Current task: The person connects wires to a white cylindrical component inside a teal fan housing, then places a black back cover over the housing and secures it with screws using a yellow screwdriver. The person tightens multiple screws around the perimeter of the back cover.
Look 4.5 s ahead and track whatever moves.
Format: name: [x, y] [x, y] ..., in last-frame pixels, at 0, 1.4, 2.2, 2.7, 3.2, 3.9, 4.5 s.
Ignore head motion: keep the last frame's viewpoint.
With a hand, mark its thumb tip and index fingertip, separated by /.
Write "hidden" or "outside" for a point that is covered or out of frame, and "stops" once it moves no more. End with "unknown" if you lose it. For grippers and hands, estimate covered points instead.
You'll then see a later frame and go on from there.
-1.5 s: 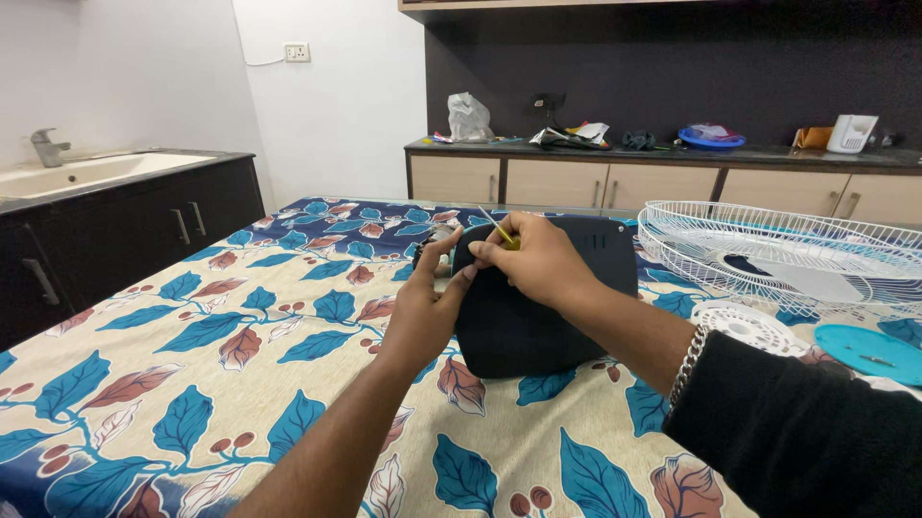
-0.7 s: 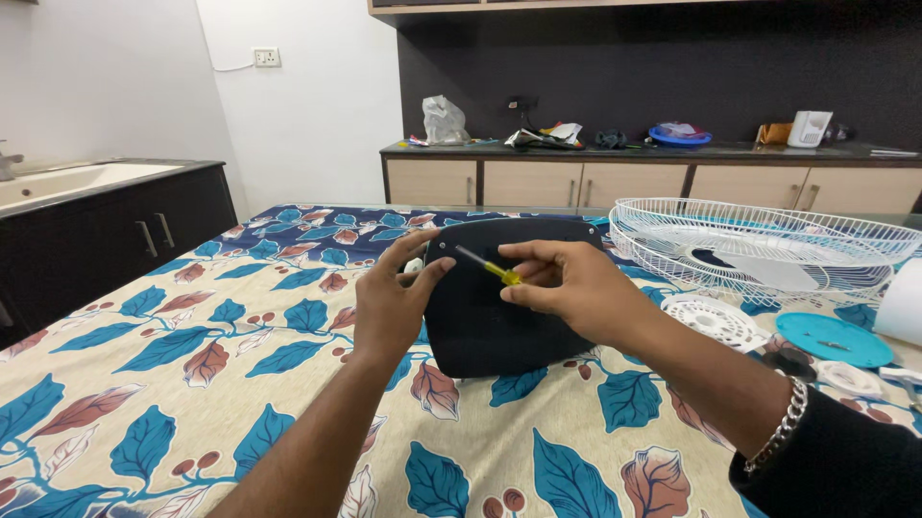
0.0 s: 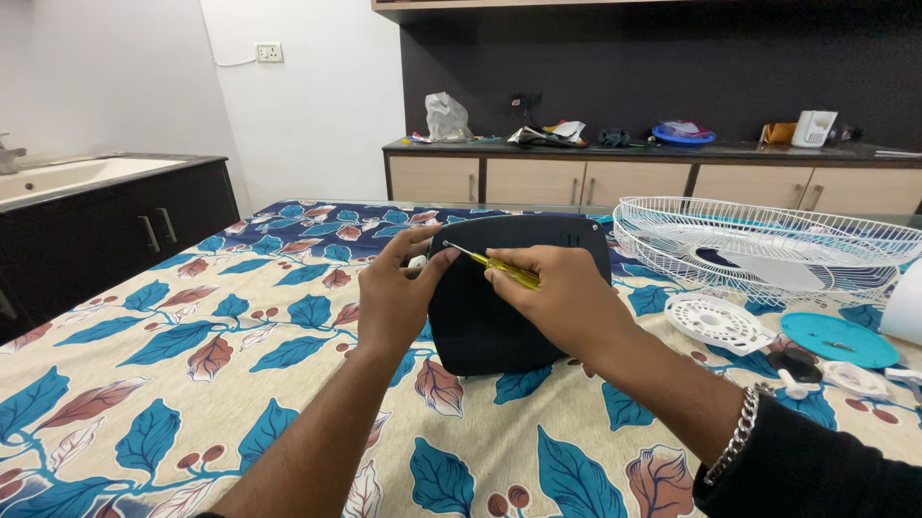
yellow screwdriver: [500, 266] [464, 256] [460, 251] [457, 247] [461, 253] [465, 260] [448, 259]
right hand: [491, 277]/[490, 250] [441, 266]/[454, 239] [459, 294]/[429, 264] [468, 275]/[442, 253] [459, 282]/[431, 260] [465, 290]/[438, 281] [459, 302]/[446, 290]

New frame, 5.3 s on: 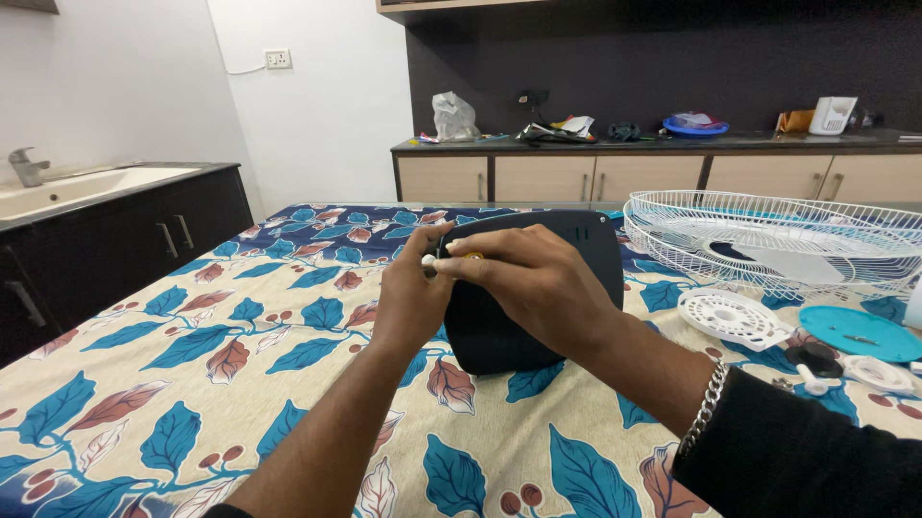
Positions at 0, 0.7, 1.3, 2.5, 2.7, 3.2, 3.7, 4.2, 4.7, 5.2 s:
fan base with black back cover: [530, 295] [526, 298] [533, 299] [530, 295] [529, 296] [537, 297] [535, 293] [542, 294] [549, 283] [549, 291]
yellow screwdriver: [473, 256] [474, 249] hidden [474, 250] [482, 258] [481, 255] [480, 252] [496, 257] [508, 241] [575, 262]
small silver screw: [450, 245] [451, 244] hidden hidden hidden [470, 246] [473, 247] [475, 248] [486, 234] [489, 240]
left hand: [452, 262]/[449, 223] [460, 254]/[441, 222] [471, 250]/[456, 227] [459, 256]/[440, 238] [461, 257]/[445, 237] [474, 251]/[461, 232] [474, 254]/[454, 235] [505, 305]/[468, 220] [516, 293]/[472, 211] [516, 296]/[475, 208]
right hand: [470, 282]/[444, 267] [498, 269]/[478, 241] [510, 276]/[515, 253] [484, 247]/[507, 258] [488, 273]/[509, 253] [499, 278]/[524, 279] [489, 254]/[507, 276] [516, 283]/[530, 270] [510, 241]/[515, 271] [570, 246]/[554, 268]

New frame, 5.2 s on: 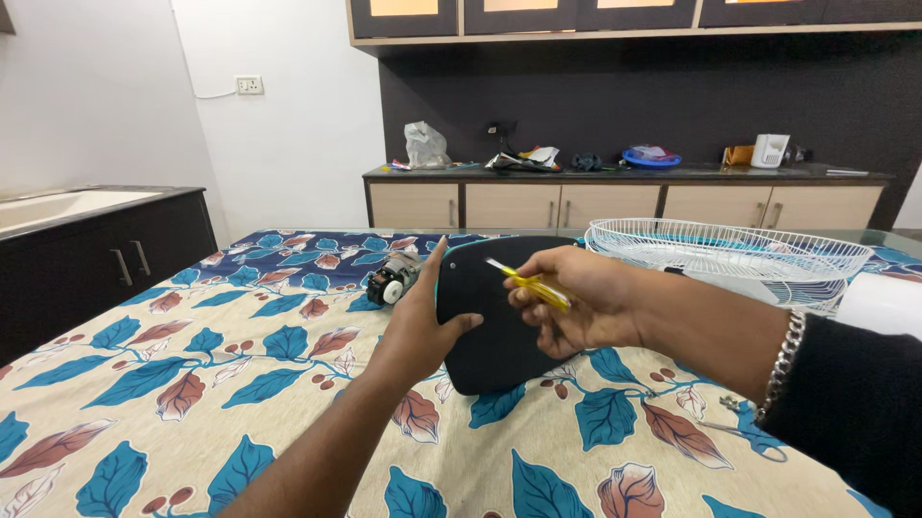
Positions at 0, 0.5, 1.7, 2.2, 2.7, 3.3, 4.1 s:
fan base with black back cover: [510, 314] [472, 311] [455, 281] [454, 266] [457, 266] [475, 271] [488, 275]
yellow screwdriver: [533, 286] [665, 331] [654, 371] [657, 351] [532, 337] [487, 342] [479, 346]
small silver screw: [452, 265] [395, 267] [365, 251] [363, 252] [367, 257] [386, 256] [405, 251]
left hand: [478, 319]/[439, 234] [418, 310]/[372, 265] [409, 321]/[413, 328] [419, 315]/[416, 314] [423, 321]/[419, 315] [437, 329]/[429, 321] [444, 332]/[435, 322]
right hand: [529, 271]/[513, 292] [638, 357]/[637, 359] [651, 395]/[653, 386] [646, 372]/[647, 371] [509, 347]/[504, 355] [465, 354]/[461, 359] [457, 358]/[458, 365]

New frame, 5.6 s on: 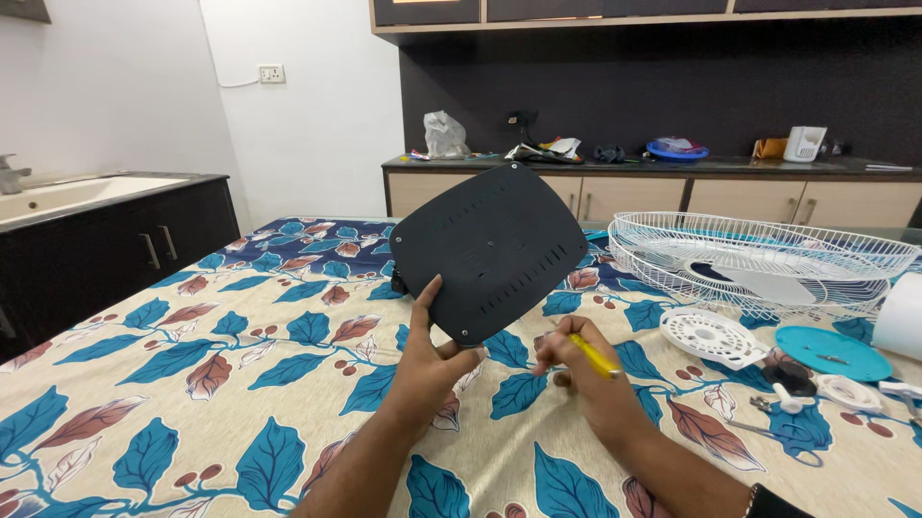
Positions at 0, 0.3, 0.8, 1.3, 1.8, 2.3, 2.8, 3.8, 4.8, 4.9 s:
fan base with black back cover: [488, 253] [491, 253] [514, 262] [519, 267] [518, 266] [507, 259] stops
yellow screwdriver: [588, 351] [563, 364] [539, 373] [535, 372] [506, 331] [489, 335] [478, 338] [486, 335] stops
small silver screw: [398, 239] [402, 240] [428, 237] [436, 236] [437, 234] [422, 235] stops
small silver screw: [464, 332] [468, 335] [483, 342] [482, 345] [480, 343] [474, 340] stops
left hand: [476, 353]/[434, 277] [482, 347]/[444, 280] [494, 358]/[467, 289] [492, 362]/[468, 293] [496, 360]/[470, 293] [489, 354]/[460, 290] stops
right hand: [562, 342]/[556, 344] [539, 360]/[539, 358] [518, 379]/[520, 365] [509, 375]/[508, 357] [498, 345]/[497, 305] [492, 352]/[475, 318] [488, 348]/[463, 321] [504, 346]/[476, 309] [506, 349]/[485, 329] [514, 353]/[479, 317]

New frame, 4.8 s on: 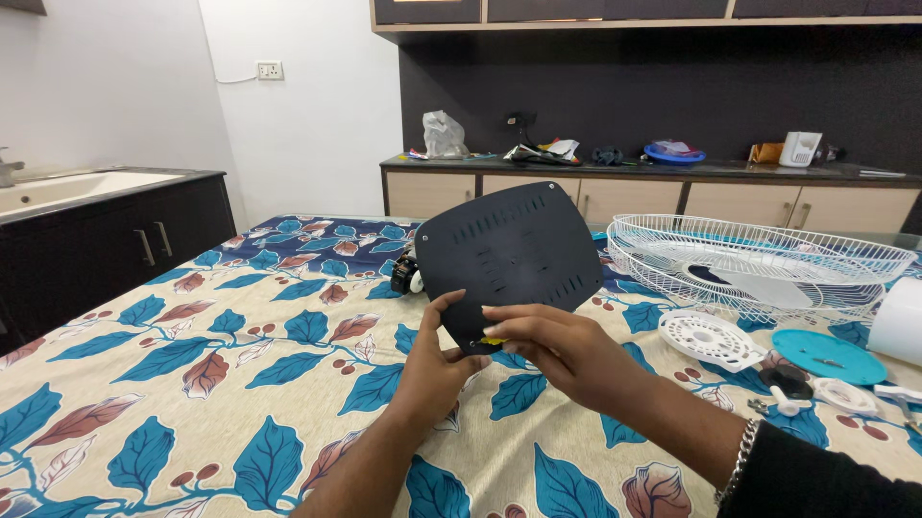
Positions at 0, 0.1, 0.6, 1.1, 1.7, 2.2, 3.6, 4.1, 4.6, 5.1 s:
fan base with black back cover: [509, 263] [510, 264] [513, 268] [517, 269] [516, 269] [517, 269] [512, 270] [517, 295] [498, 298] [508, 296]
yellow screwdriver: [491, 340] [492, 340] [491, 340] [485, 335] [490, 350] hidden [501, 345] [689, 307] [699, 377] [689, 371]
small silver screw: [424, 237] [425, 236] [431, 239] [437, 234] [435, 235] [435, 237] [429, 243] [450, 241] [426, 249] [435, 246]
small silver screw: [473, 344] [472, 344] [474, 347] [476, 345] [475, 346] hidden [470, 350] [449, 351] [444, 353] [440, 356]
left hand: [487, 360]/[461, 295] [487, 360]/[462, 295] [488, 364]/[465, 296] [491, 362]/[469, 295] [490, 362]/[467, 291] [492, 361]/[468, 292] [487, 365]/[465, 292] [476, 361]/[459, 298] [465, 339]/[428, 307] [520, 322]/[507, 280]
right hand: [510, 352]/[490, 331] [518, 356]/[484, 320] [499, 356]/[482, 328] [505, 340]/[488, 322] [514, 364]/[488, 339] [498, 367]/[482, 345] [506, 357]/[501, 329] [664, 318]/[663, 325] [674, 403]/[670, 392] [672, 393]/[673, 380]

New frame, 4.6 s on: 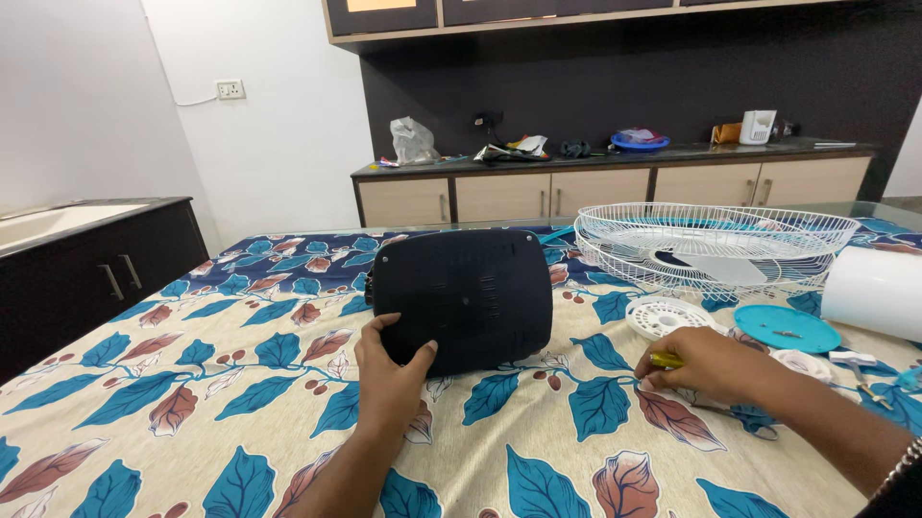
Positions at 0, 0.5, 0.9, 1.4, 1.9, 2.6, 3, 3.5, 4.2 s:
fan base with black back cover: [462, 301] [468, 299] [474, 302] [460, 298] [436, 291] [461, 309] [454, 305] [451, 302] [457, 306]
yellow screwdriver: [664, 360] [653, 354] [619, 316] [591, 359] [587, 347] [583, 342] [601, 316] [595, 313] [582, 312]
small silver screw: [412, 362] [408, 364] [405, 366] [400, 371] [397, 376] [407, 394] [408, 394] stops
left hand: [432, 345]/[394, 316] [482, 323]/[465, 283] [510, 253]/[466, 216] [484, 244]/[433, 238] [438, 227]/[396, 233] [481, 238]/[420, 262] [460, 231]/[411, 263] [451, 225]/[404, 259] [465, 231]/[414, 262]
right hand: [642, 387]/[639, 377] [639, 378]/[640, 365] [591, 326]/[590, 331] [572, 374]/[572, 362] [565, 366]/[566, 356] [566, 358]/[565, 349] [576, 324]/[564, 320] [568, 317]/[559, 316] [557, 318]/[548, 320]

